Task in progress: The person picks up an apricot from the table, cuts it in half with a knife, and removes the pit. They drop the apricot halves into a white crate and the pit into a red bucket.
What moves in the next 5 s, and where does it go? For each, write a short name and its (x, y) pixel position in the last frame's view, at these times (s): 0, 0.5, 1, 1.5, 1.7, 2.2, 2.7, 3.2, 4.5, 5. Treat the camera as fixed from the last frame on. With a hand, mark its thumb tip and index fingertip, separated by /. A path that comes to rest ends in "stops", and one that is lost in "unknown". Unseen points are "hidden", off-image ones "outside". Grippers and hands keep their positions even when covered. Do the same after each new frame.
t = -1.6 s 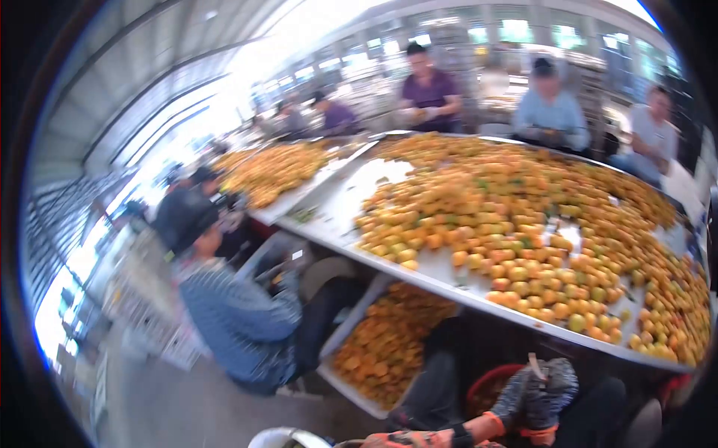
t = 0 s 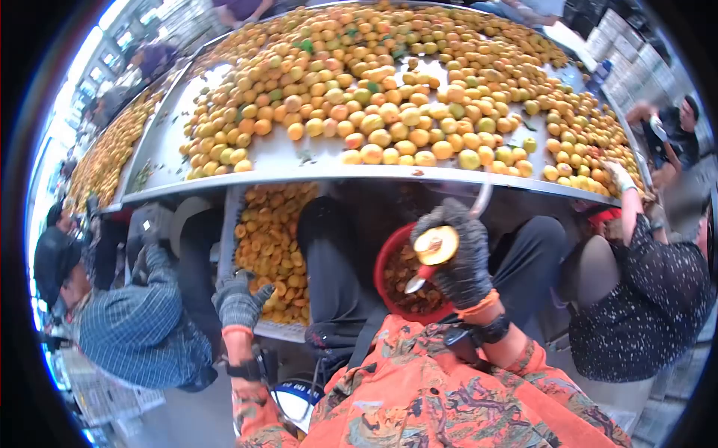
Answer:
curved knife with red handle: (460, 230) (506, 229) (557, 229) (470, 282) (520, 223) (509, 235) (422, 264) (482, 217) (469, 234) (465, 233)
yellow-orange apricot: (436, 244) (411, 242) (438, 266) (435, 287) (434, 295) (433, 286) (422, 258) (250, 265) hidden hidden
yellow-green apricot: hidden hidden hidden hidden hidden hidden hidden hidden (418, 205) (431, 213)
left hand: (265, 274)/(254, 265) (413, 228)/(415, 227) (419, 221)/(447, 243) (447, 283)/(454, 258) (451, 284)/(453, 271) (445, 261)/(445, 272) (409, 229)/(431, 242) (241, 250)/(249, 248) (381, 187)/(436, 184) (416, 207)/(443, 200)
right hand: (452, 206)/(432, 229) (450, 219)/(461, 215) (525, 200)/(520, 218) (447, 258)/(460, 260) (491, 209)/(490, 221) (499, 216)/(501, 242) (428, 278)/(436, 243) (486, 218)/(496, 209) (456, 244)/(451, 237) (451, 240)/(457, 219)

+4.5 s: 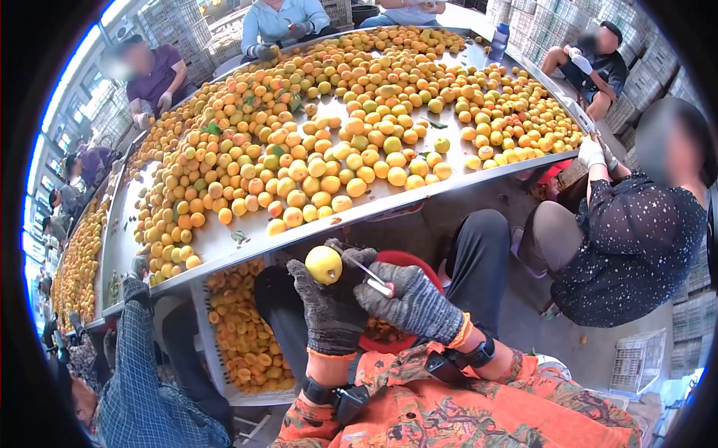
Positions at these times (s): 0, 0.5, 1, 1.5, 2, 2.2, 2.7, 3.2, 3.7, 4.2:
curved knife with red handle: (374, 278) (368, 278) (396, 271) (377, 319) (398, 328) (400, 325) (405, 322) (405, 304) (384, 297) (398, 321)
yellow-green apricot: (323, 265) (334, 271) (345, 291) (344, 300) (383, 315) (392, 319) (394, 313) (398, 301) (403, 313) (382, 307)
left hand: (286, 262)/(332, 241) (315, 273)/(345, 252) (332, 295)/(360, 264) (299, 306)/(366, 278) (390, 329)/(401, 291) (410, 336)/(403, 295) (418, 336)/(417, 292) (424, 328)/(409, 279) (419, 313)/(404, 285) (412, 322)/(399, 283)
right hand: (362, 292)/(360, 285) (355, 291)/(358, 268) (393, 276)/(402, 273) (369, 329)/(367, 313) (376, 339)/(365, 307) (378, 338)/(363, 304) (386, 333)/(380, 303) (386, 325)/(382, 305) (390, 331)/(381, 318) (383, 326)/(371, 297)

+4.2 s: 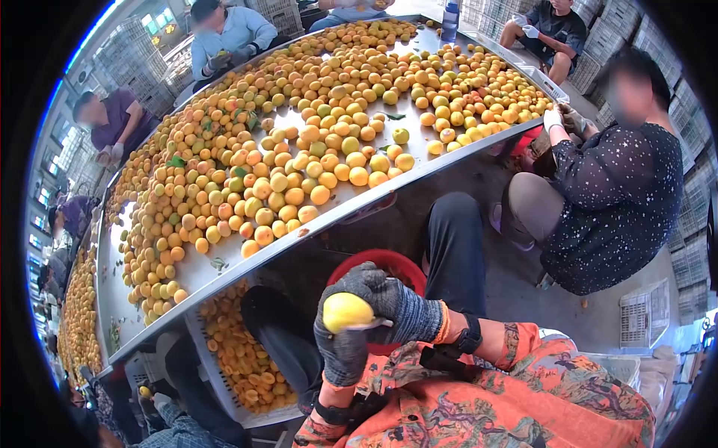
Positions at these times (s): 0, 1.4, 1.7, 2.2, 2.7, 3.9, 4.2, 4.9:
curved knife with red handle: (370, 324) (352, 292) (348, 290) (360, 294) (328, 315) (339, 347) (280, 277) (382, 274)
yellow-green apricot: (347, 312) (363, 295) (355, 296) (358, 296) (331, 298) hidden hidden (357, 324)
left hand: (380, 324)/(362, 285) (377, 298)/(356, 274) (371, 304)/(344, 265) (373, 306)/(352, 277) (315, 289)/(336, 282) (347, 332)/(367, 320) (306, 303)/(338, 295) (335, 299)/(352, 297)
right hand: (357, 331)/(338, 304) (361, 321)/(365, 318) (354, 325)/(353, 315) (364, 324)/(364, 317) (332, 311)/(332, 285) (340, 335)/(342, 329) (254, 284)/(257, 286) (339, 288)/(338, 285)

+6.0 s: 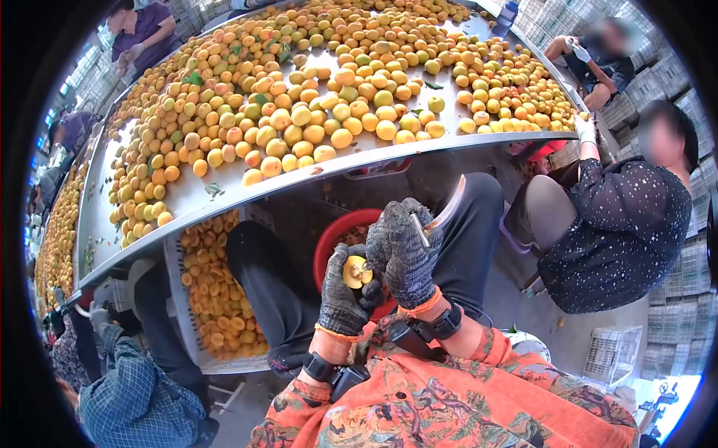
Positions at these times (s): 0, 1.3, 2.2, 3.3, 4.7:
curved knife with red handle: (438, 221) (417, 224) (397, 243) (389, 156) (360, 252)
yellow-green apricot: (357, 272) (368, 281) (212, 272) hidden hidden
orange apricot: (341, 138) (341, 138) (341, 138) (349, 209) (362, 248)
left hand: (339, 247)/(362, 246) (357, 255)/(375, 259) (221, 267)/(214, 256) (338, 247)/(318, 188) (389, 267)/(366, 214)
right hand: (390, 209)/(397, 217) (373, 241)/(375, 249) (379, 265)/(380, 247) (364, 213)/(350, 182) (360, 278)/(358, 262)

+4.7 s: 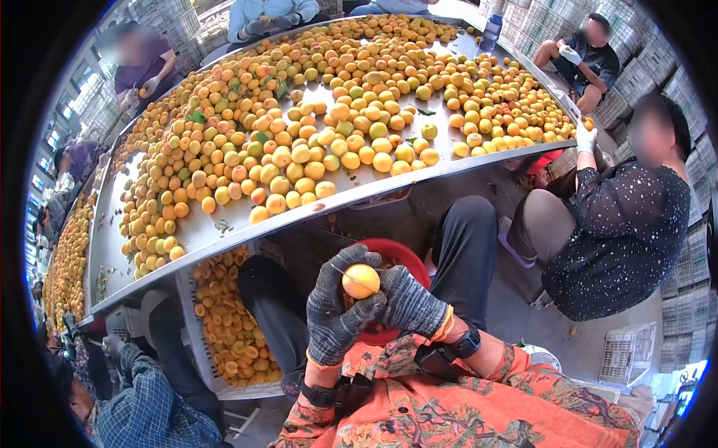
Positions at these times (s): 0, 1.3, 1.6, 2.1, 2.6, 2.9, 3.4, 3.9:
curved knife with red handle: (361, 283) (339, 282) (361, 277) (281, 225) (415, 197) (416, 216) (400, 260) (447, 244)
orange apricot: (360, 281) (341, 276) (348, 282) (327, 282) (309, 282) (335, 282) (347, 287) (356, 291)
left hand: (384, 297)/(362, 250) (339, 284)/(349, 256) (319, 276)/(349, 267) (328, 293)/(320, 264) (281, 275)/(302, 260) (317, 270)/(331, 254) (353, 262)/(357, 251) (337, 269)/(360, 262)
right hand: (362, 307)/(359, 293) (341, 312)/(340, 261) (343, 298)/(345, 269) (278, 252)/(277, 202) (370, 190)/(358, 180) (366, 206)/(359, 201) (351, 246)/(354, 233) (388, 235)/(383, 229)

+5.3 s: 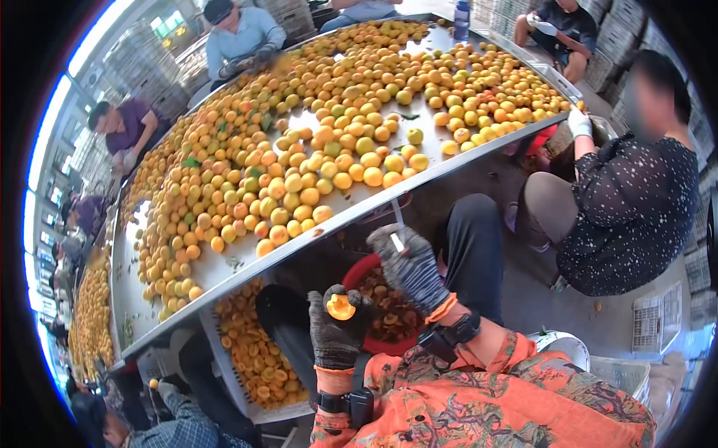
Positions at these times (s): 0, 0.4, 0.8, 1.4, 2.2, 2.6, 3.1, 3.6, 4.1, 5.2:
curved knife with red handle: (399, 233) (430, 230) (405, 270) (366, 276) (376, 307) (375, 292) (380, 290) (368, 296) (377, 289) (397, 270)
orange apricot: (266, 248) (266, 248) (273, 251) (297, 262) (353, 295) (359, 284) (369, 287) (362, 293) (369, 299) (365, 305)
left hand: (324, 292)/(343, 292) (239, 335)/(234, 333) (271, 245)/(257, 247) (289, 277)/(298, 233) (344, 314)/(353, 265) (364, 305)/(364, 257) (397, 302)/(369, 260) (380, 300)/(348, 267) (357, 296)/(372, 281) (390, 314)/(370, 282)
right hand: (376, 245)/(376, 239) (401, 245)/(401, 244) (389, 284)/(384, 275) (360, 293)/(361, 285) (354, 320)/(355, 307) (361, 307)/(359, 297) (371, 313)/(365, 298) (370, 318)/(367, 309) (373, 323)/(366, 270) (383, 302)/(373, 277)

